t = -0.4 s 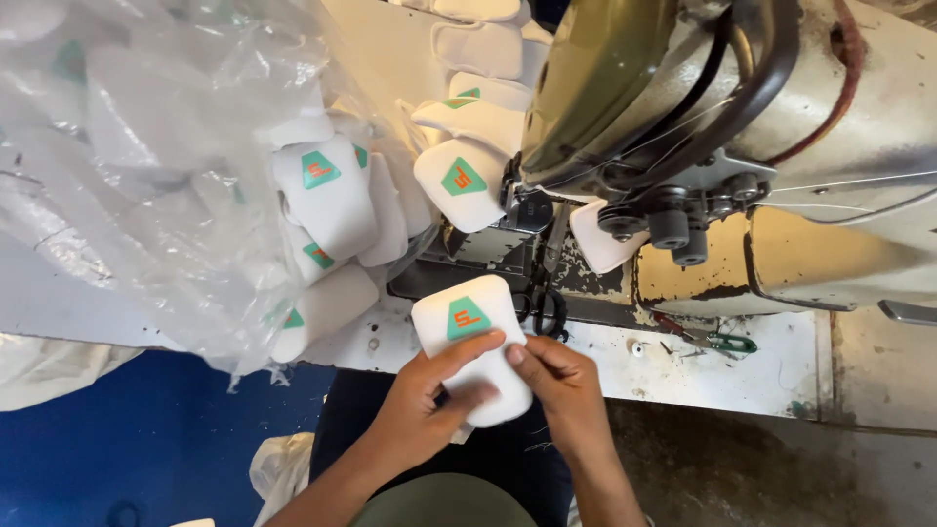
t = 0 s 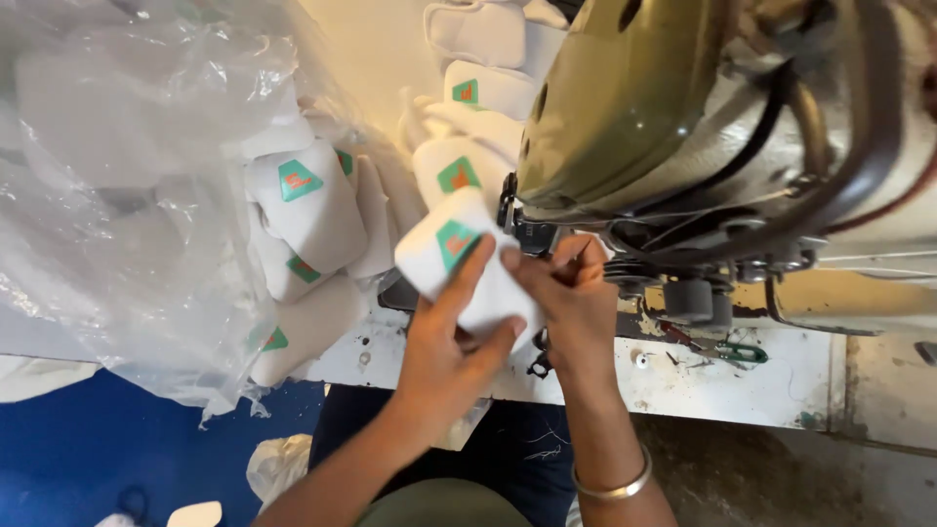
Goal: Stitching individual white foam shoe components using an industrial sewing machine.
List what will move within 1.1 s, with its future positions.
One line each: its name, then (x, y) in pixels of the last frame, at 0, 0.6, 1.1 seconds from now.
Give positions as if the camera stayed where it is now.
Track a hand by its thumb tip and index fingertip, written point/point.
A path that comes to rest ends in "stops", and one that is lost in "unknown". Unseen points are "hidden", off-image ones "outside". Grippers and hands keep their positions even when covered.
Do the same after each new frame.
white foam shoe tongue with green logo: (466, 271) (471, 220) (472, 205)
left hand: (518, 329)/(490, 246) (485, 285)/(492, 196) (463, 258)/(498, 177)
right hand: (515, 262)/(545, 263) (835, 313)/(877, 336) (512, 256)/(535, 279)

